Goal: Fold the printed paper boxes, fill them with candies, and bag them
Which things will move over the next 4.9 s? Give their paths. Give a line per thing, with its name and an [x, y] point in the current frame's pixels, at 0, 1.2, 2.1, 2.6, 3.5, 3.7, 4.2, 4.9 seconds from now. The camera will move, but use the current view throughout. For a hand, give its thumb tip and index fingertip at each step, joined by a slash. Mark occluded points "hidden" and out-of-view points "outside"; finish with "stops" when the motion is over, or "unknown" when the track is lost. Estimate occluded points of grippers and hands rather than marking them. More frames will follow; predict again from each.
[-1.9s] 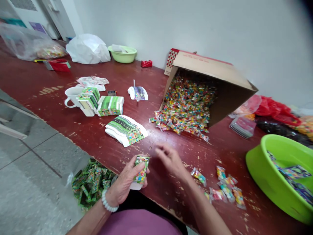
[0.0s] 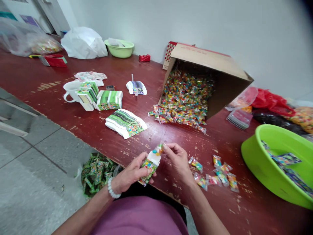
green printed paper box: [149, 168] [142, 169] [136, 166] [101, 166] hidden hidden hidden hidden
green printed paper box: [134, 128] [134, 128] [134, 128] [134, 128] [135, 130] [131, 127] [133, 167] [137, 168]
left hand: [153, 171]/[154, 163] [142, 150]/[152, 150] [140, 151]/[145, 149] [98, 157]/[104, 155] [99, 143]/[100, 135] [102, 142]/[103, 134] [132, 174]/[150, 169] [137, 184]/[153, 174]
right hand: [163, 146]/[163, 148] [151, 161]/[149, 162] [135, 180]/[137, 153] [137, 133]/[144, 125] [139, 130]/[146, 126] [142, 129]/[144, 130] [145, 149]/[146, 150] [149, 148]/[148, 146]

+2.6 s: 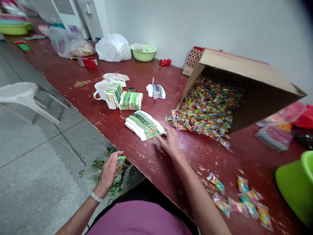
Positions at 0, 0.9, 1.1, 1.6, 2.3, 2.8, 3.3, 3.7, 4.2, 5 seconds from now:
green printed paper box: [151, 131] [153, 132] [150, 130] [155, 173] [162, 176] [162, 170] [161, 177] [161, 180] [159, 179] [167, 165]
left hand: [118, 154]/[123, 153] [121, 141]/[123, 133] [124, 141]/[125, 133] [156, 181]/[171, 178] [164, 194]/[175, 185] [167, 184]/[167, 193] [170, 192]/[167, 194] [169, 203]/[167, 192] [168, 203]/[165, 191] [167, 166]/[160, 149]
right hand: [156, 137]/[162, 128] [157, 134]/[163, 130] [161, 133]/[162, 134] [167, 156]/[167, 157] [174, 157]/[171, 154] [168, 172]/[166, 169] [168, 178]/[167, 179] [167, 180]/[168, 184] [167, 189]/[166, 189] [174, 159]/[171, 153]

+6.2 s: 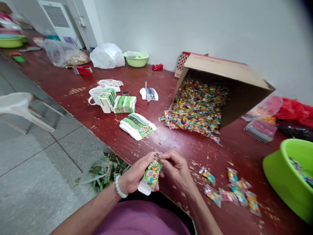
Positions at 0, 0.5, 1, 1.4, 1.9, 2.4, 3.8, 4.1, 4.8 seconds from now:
green printed paper box: [152, 174] [152, 172] [149, 170] [145, 157] [146, 150] [152, 154] [154, 168] [151, 167] [149, 171]
small clear candy packet: hidden hidden hidden [169, 125] [182, 132] [173, 152] hidden hidden hidden
left hand: [154, 153]/[162, 155] [154, 151]/[163, 173] [154, 148]/[162, 150] [143, 140]/[146, 142] [147, 145]/[143, 140] [150, 154]/[151, 146] [158, 174]/[163, 160] [152, 151]/[161, 156] [149, 151]/[158, 156]
right hand: [162, 160]/[159, 159] [157, 157]/[158, 159] [156, 162]/[153, 160] [168, 128]/[169, 121] [180, 130]/[180, 128] [177, 152]/[178, 149] [172, 156]/[172, 152] [165, 162]/[162, 160] [160, 163]/[158, 164]

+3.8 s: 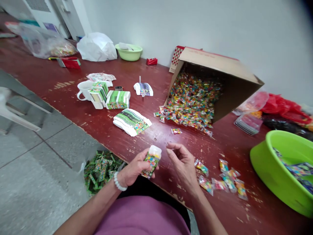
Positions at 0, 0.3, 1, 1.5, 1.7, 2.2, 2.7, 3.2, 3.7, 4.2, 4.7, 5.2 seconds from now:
green printed paper box: [151, 163] [147, 162] [146, 166] [146, 167] [147, 167] [144, 168] [144, 169] [97, 172] hidden hidden hidden hidden
green printed paper box: [140, 126] [140, 126] [140, 126] [140, 126] [140, 126] [140, 126] [140, 126] [140, 126] [140, 126] [137, 127] [135, 165] [137, 167]
left hand: [154, 169]/[159, 155] [148, 146]/[157, 151] [145, 147]/[154, 151] [148, 150]/[156, 152] [146, 148]/[160, 153] [150, 156]/[155, 152] [145, 151]/[151, 156] [101, 158]/[104, 158] [110, 147]/[108, 135] [118, 143]/[118, 132] [131, 165]/[151, 164] [140, 178]/[151, 170]
right hand: [168, 150]/[168, 147] [161, 156]/[158, 155] [157, 158]/[155, 159] [151, 160]/[150, 160] [152, 159]/[153, 162] [146, 171]/[146, 157] [141, 179]/[142, 157] [158, 152]/[158, 144] [146, 127]/[152, 121] [146, 124]/[149, 126] [144, 144]/[145, 144] [146, 146]/[146, 146]

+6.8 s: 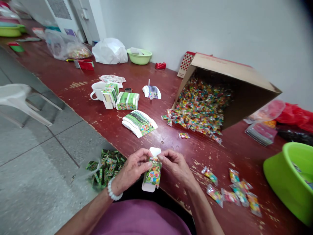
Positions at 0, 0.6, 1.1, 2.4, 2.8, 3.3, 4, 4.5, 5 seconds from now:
left hand: [155, 163]/[154, 160] [153, 155]/[158, 152] [154, 154]/[160, 154] [155, 155]/[161, 153] [156, 156]/[160, 153] [156, 156]/[161, 154] [156, 158]/[160, 154] stops
right hand: [158, 156]/[158, 160] [159, 157]/[158, 158] [154, 162]/[155, 159] [155, 159]/[157, 162] [156, 159]/[158, 163] stops

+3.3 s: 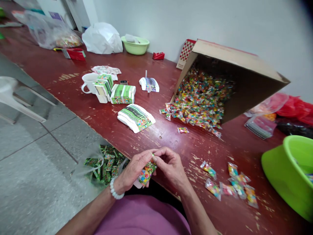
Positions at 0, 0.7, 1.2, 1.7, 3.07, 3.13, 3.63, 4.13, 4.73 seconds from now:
right hand: [154, 157]/[155, 159] [155, 158]/[154, 161] [155, 157]/[154, 162] [155, 158]/[155, 163] [155, 158]/[156, 164] [155, 159]/[155, 164] [159, 158]/[161, 165] [156, 160]/[152, 153] [159, 163]/[155, 159]

